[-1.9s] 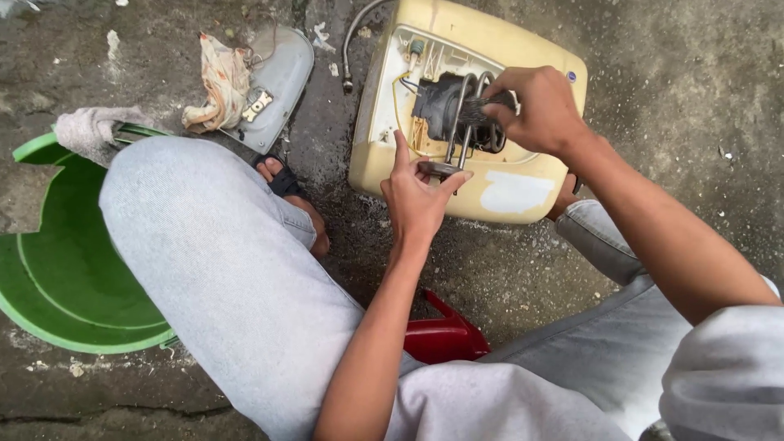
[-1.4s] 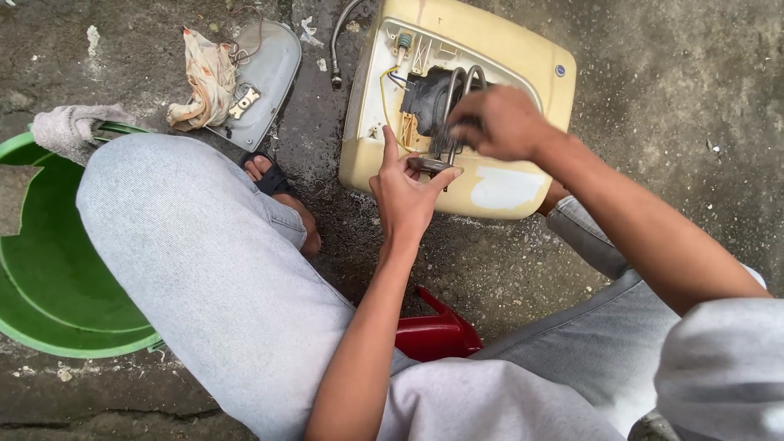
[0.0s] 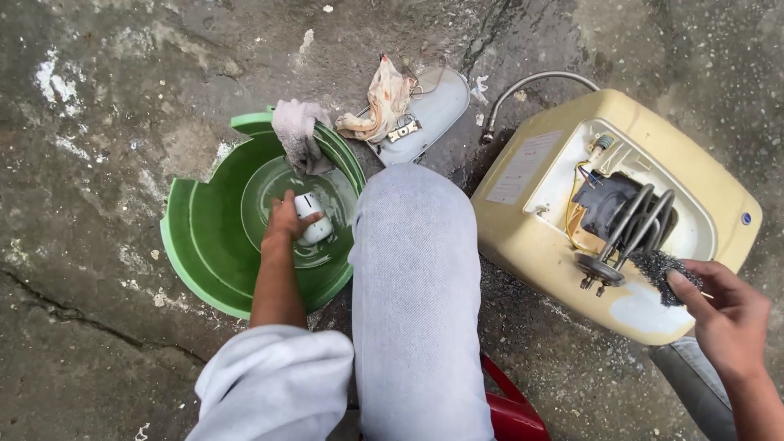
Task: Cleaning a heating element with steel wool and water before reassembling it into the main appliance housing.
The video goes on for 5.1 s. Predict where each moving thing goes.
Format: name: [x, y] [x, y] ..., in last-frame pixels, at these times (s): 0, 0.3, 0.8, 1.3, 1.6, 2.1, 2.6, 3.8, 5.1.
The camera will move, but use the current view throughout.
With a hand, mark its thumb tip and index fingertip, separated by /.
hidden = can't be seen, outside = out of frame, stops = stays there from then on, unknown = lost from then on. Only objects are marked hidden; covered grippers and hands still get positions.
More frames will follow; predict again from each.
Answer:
steel wool scrubber: [663, 272] [664, 275] [699, 255] [696, 250] [697, 246] [686, 260] [708, 258] [745, 270] [705, 298]
white plastic cup: [311, 218] [309, 214] [264, 191] [382, 92] [573, 169] [594, 227] [572, 98] [485, 95] [276, 199]
left hand: [320, 214]/[297, 201] [321, 207]/[293, 190] [287, 211]/[263, 216] [390, 121]/[350, 105] [552, 224]/[536, 195] [618, 260]/[625, 235] [597, 132]/[608, 106] [501, 131]/[524, 95] [315, 236]/[318, 231]
right hand: [673, 279]/[679, 269] [675, 282]/[681, 272] [713, 260]/[721, 249] [712, 252]/[717, 248] [712, 248]/[717, 258] [698, 258]/[695, 267] [715, 257]/[714, 273] [757, 271]/[753, 278] [711, 306]/[714, 314]

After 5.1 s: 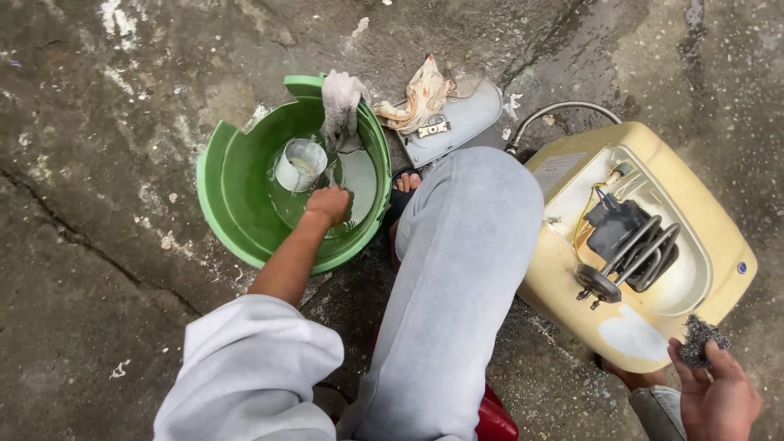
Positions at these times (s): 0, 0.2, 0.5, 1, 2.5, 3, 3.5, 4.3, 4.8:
coiled metal heating element: [627, 257] [627, 257] [627, 257] [627, 257] [627, 257] [627, 257] [627, 257] [769, 298] outside
steel wool scrubber: [701, 339] [700, 349] [713, 342] [629, 216] hidden [388, 69] hidden hidden hidden
black rubber gasket ring: hidden hidden hidden [323, 205] [276, 204] [314, 224] [347, 116] outside outside
left hand: [335, 212]/[338, 209] [346, 212]/[345, 216] [348, 201]/[344, 201] [329, 211]/[319, 205] [300, 200]/[291, 215] [335, 224]/[318, 230] [345, 126]/[331, 116] [756, 390]/outside [768, 387]/outside
right hand: [705, 347]/[707, 356] [707, 355]/[706, 368] [720, 344]/[724, 350] [630, 214]/[650, 205] [327, 198]/[333, 197] [399, 101]/[370, 78] [701, 320]/[691, 296] outside/[768, 312] outside

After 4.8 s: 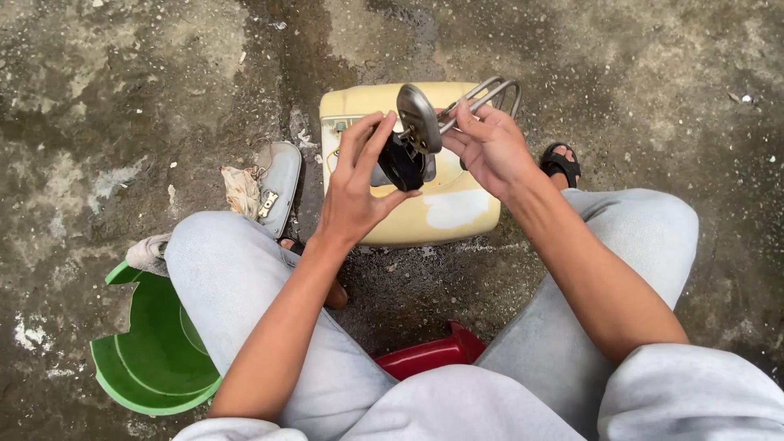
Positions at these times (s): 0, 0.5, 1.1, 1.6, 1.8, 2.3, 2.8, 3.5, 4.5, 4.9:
coiled metal heating element: [448, 119] [439, 129] [441, 137] [435, 148] [433, 152] [440, 151] [441, 143] [431, 153] [400, 134] [403, 149]
black rubber gasket ring: [399, 163] [404, 150] [402, 142] [402, 149] [402, 152] [404, 153] [421, 141] [428, 142] [419, 143] [431, 175]
left hand: [419, 186]/[394, 112] [427, 172]/[394, 111] [411, 164]/[399, 110] [410, 172]/[401, 116] [406, 173]/[400, 118] [403, 174]/[400, 116] [436, 170]/[404, 104] [407, 158]/[407, 138] [415, 162]/[405, 157] [421, 196]/[420, 190]
right hand: [460, 100]/[451, 114] [447, 112]/[437, 130] [435, 128]/[453, 144] [431, 137]/[442, 148] [428, 140]/[431, 152] [426, 142]/[422, 151] [444, 131]/[465, 153] [434, 152]/[419, 144] [421, 175]/[442, 113] [420, 199]/[435, 157]

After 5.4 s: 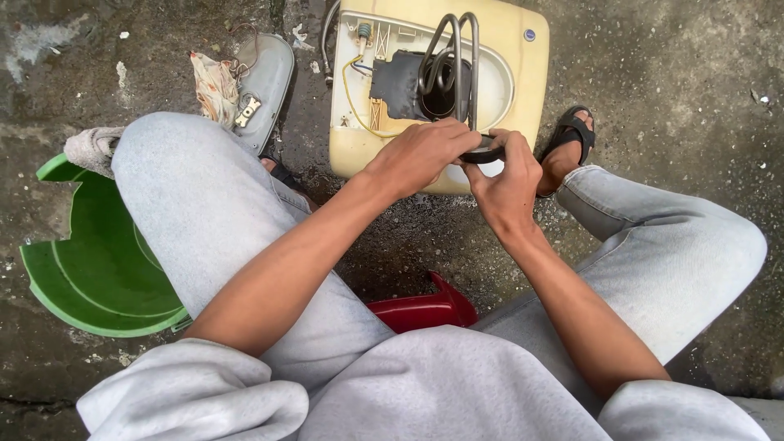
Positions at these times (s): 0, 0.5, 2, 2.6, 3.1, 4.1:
coiled metal heating element: [459, 88] [458, 100] [439, 88] [437, 83] [436, 92] [448, 86]
black rubber gasket ring: [483, 151] [472, 148] [439, 79] [436, 79] [433, 87] [444, 79]
left hand: [457, 157]/[462, 156] [441, 156]/[451, 146] [430, 76]/[431, 60] [421, 75]/[430, 56] [449, 69]/[423, 55] [443, 71]/[423, 68]
right hand: [461, 154]/[493, 150] [447, 161]/[483, 147] [441, 84]/[455, 49] [450, 81]/[461, 97] [445, 83]/[452, 96] [550, 113]/[546, 113]

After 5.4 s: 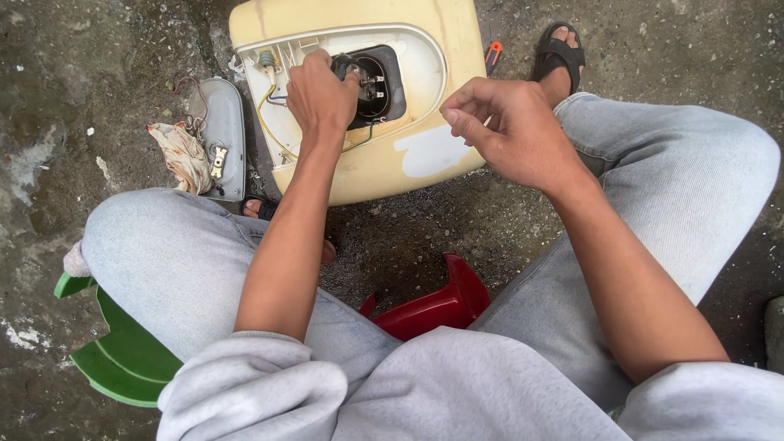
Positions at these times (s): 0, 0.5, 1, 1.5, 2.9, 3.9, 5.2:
left hand: [354, 75]/[331, 85] [364, 74]/[343, 71] [354, 78]/[335, 85] [356, 78]/[338, 91] [366, 79]/[344, 95] [360, 93]/[362, 102] [364, 98]/[355, 124]
right hand: [445, 112]/[444, 116] [432, 128]/[432, 129] [425, 135]/[425, 136] [426, 140]/[427, 137] [389, 84]/[388, 79] [398, 78]/[389, 72] [395, 65]/[390, 74]

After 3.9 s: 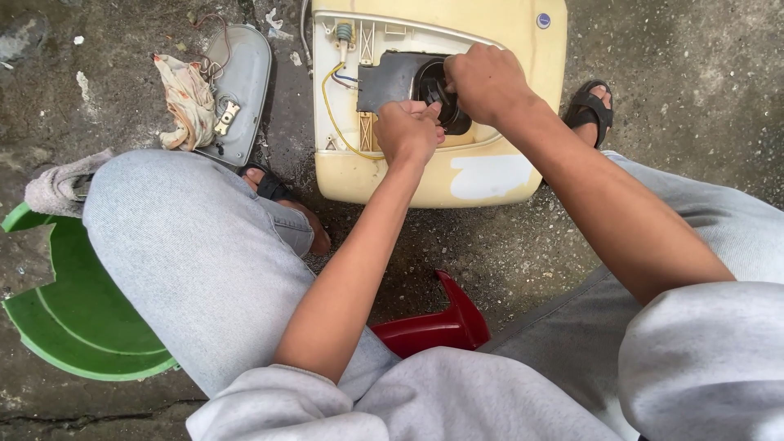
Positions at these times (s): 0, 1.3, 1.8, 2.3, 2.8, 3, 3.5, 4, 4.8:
coiled metal heating element: [440, 93] [437, 95] [440, 96] [445, 94] [459, 94] [456, 97] [450, 105] [449, 104] [435, 91]
black rubber gasket ring: [435, 89] [435, 92] [436, 90] [441, 85] [444, 96] [445, 100] [448, 110] [449, 95] [430, 87]
left hand: [438, 103]/[435, 112] [436, 107]/[425, 134] [434, 106]/[426, 125] [428, 93]/[416, 90] [430, 78]/[437, 74] [437, 81]/[451, 77] [423, 70]/[438, 64] [427, 93]/[429, 76] [433, 105]/[428, 116]
right hand: [466, 95]/[459, 86] [468, 82]/[459, 89] [461, 82]/[462, 68] [463, 85]/[453, 95] [478, 95]/[458, 99] [488, 96]/[470, 105] [483, 129]/[452, 103] [463, 127]/[448, 112] [446, 97]/[460, 98]

